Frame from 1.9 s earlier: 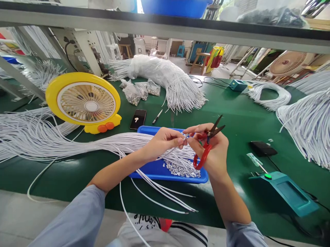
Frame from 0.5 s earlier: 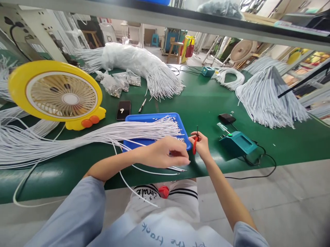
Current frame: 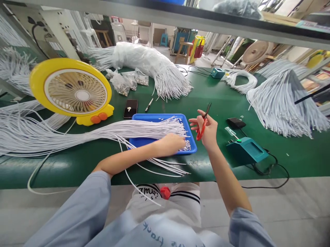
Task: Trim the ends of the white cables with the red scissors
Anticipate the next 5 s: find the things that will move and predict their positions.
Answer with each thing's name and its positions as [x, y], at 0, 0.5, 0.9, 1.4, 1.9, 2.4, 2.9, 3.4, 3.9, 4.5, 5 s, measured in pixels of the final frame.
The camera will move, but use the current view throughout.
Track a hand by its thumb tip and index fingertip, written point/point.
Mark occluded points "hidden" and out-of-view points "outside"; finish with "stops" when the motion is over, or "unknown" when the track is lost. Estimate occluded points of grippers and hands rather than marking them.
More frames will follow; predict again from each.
red-handled scissors: [203, 123] [207, 101] [221, 101] [218, 101] [221, 99] [202, 102] [200, 104] [196, 108] [196, 110] [201, 105] [196, 105]
white cable: hidden hidden [168, 118] [166, 121] [176, 129] [174, 105] [178, 110] [178, 110] [176, 107] [179, 110] [177, 111]
left hand: [179, 147]/[179, 150] [164, 130]/[165, 133] [163, 122]/[164, 123] [158, 131]/[161, 133] [168, 131]/[168, 134] [179, 107]/[179, 111] [181, 113]/[180, 114] [179, 111]/[179, 114] [178, 108]/[179, 109] [180, 113]/[181, 114] [184, 113]/[180, 114]
right hand: [196, 116]/[197, 111] [199, 94]/[197, 91] [214, 95]/[209, 89] [211, 96]/[206, 91] [211, 94]/[208, 89] [188, 101]/[193, 94] [185, 104]/[192, 96] [181, 108]/[188, 98] [180, 109]/[185, 100] [184, 107]/[190, 97] [181, 108]/[186, 97]

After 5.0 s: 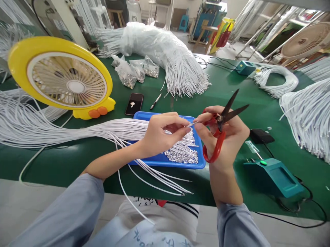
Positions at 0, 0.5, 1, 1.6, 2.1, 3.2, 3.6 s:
red-handled scissors: [219, 125] [212, 124] [212, 124] [194, 126] [193, 128] [212, 127] [210, 127]
white cable: [188, 126] [186, 124] [184, 116] [179, 120] [181, 122] [189, 123] [190, 123]
left hand: [197, 132]/[191, 130] [197, 128]/[189, 128] [185, 119]/[188, 118] [183, 121]/[190, 120] [183, 124]/[189, 125] [195, 129]/[193, 126] [194, 126]/[191, 128]
right hand: [193, 124]/[205, 110] [191, 122]/[201, 108] [195, 119]/[202, 103] [185, 126]/[184, 115] [183, 129]/[183, 117] [190, 124]/[198, 111] [192, 125]/[196, 112]

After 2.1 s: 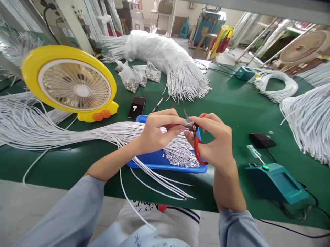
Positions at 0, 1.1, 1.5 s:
red-handled scissors: [195, 132] [214, 131] [211, 131]
white cable: [184, 126] [192, 127] [192, 127]
left hand: [186, 128]/[192, 128] [197, 133]/[195, 130] [196, 130]/[194, 132]
right hand: [185, 133]/[185, 121] [192, 128]/[200, 115] [194, 128]/[198, 116]

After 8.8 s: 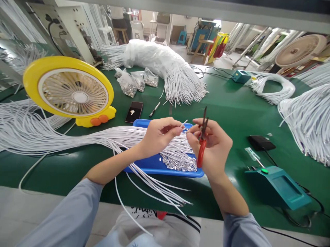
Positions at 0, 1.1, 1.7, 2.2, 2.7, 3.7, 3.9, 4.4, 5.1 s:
red-handled scissors: [203, 137] [209, 132] [191, 131] [189, 133] [197, 130] [209, 132] [209, 133] [206, 134] [203, 142]
white cable: [182, 126] [185, 133] [178, 126] [179, 128] [174, 119] [186, 133] [186, 135] [183, 129] [185, 139]
left hand: [185, 129]/[184, 132] [192, 137]/[188, 138] [181, 128]/[185, 128] [181, 129]/[184, 129] [177, 125]/[180, 128] [188, 135]/[188, 140] [191, 136]/[186, 145] [186, 133]/[183, 134] [183, 151]/[179, 152]
right hand: [188, 132]/[193, 121] [187, 132]/[195, 120] [182, 135]/[182, 123] [181, 136]/[180, 124] [189, 130]/[189, 120] [188, 132]/[195, 120] [187, 132]/[195, 121] [186, 130]/[194, 120] [188, 142]/[193, 133]

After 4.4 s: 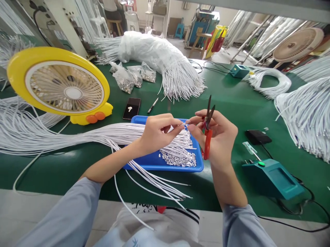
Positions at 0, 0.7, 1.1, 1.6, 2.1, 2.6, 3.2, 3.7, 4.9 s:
red-handled scissors: [207, 129] [203, 138] [214, 136] [230, 135] [263, 128] [258, 117] [214, 130] [213, 129] [189, 130]
white cable: [184, 124] [184, 136] [187, 184] [147, 176] [147, 194] stops
white cable: hidden hidden hidden hidden [174, 144] [189, 137] [187, 130] [185, 129] [180, 124]
left hand: [186, 128]/[183, 129] [186, 147]/[181, 148] [199, 197]/[204, 204] [197, 230]/[185, 217] [166, 142]/[167, 146] [190, 144]/[186, 150] [193, 135]/[191, 134] [193, 133]/[188, 134] [185, 125]/[188, 124]
right hand: [187, 126]/[194, 115] [188, 138]/[193, 129] [195, 154]/[196, 149] [214, 127]/[219, 122] [233, 118]/[240, 110] [230, 111]/[237, 105] [187, 131]/[199, 118] [191, 128]/[202, 119] [184, 131]/[182, 122]

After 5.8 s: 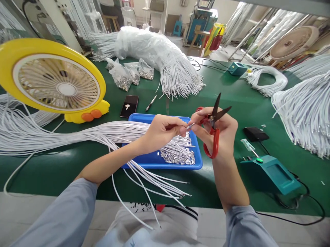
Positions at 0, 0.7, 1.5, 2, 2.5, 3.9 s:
red-handled scissors: [213, 123] [205, 131] [213, 123] [205, 128] [202, 120] [198, 114]
white cable: [187, 128] [184, 128] [186, 125] [184, 124] [180, 119] hidden
left hand: [192, 130]/[188, 135] [187, 126]/[183, 129] [189, 126]/[187, 130] [187, 126]/[185, 127] [180, 116]/[178, 119] [160, 139]/[161, 142]
right hand: [188, 127]/[197, 115] [184, 133]/[191, 120] [188, 124]/[198, 113] [183, 126]/[193, 114] [183, 127]/[188, 115] [188, 117]/[192, 114]

